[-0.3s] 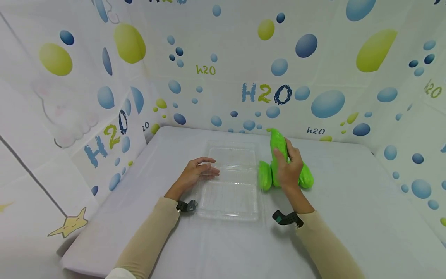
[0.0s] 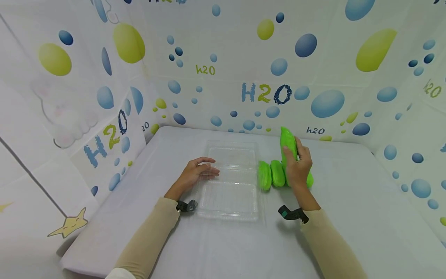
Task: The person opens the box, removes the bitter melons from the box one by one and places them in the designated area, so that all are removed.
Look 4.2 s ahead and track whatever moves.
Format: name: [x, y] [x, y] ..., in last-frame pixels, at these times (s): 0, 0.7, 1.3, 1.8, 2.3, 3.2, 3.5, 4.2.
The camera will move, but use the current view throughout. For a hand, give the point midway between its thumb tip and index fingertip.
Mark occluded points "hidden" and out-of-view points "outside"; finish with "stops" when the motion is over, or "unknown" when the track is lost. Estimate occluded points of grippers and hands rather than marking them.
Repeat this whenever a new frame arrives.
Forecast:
green bitter melon: [289, 146] [308, 150] [317, 154] [318, 157] [317, 162] [314, 167] [313, 170] [313, 172]
right hand: [285, 141] [304, 143] [313, 147] [314, 152] [313, 158] [311, 163] [312, 165] [315, 166]

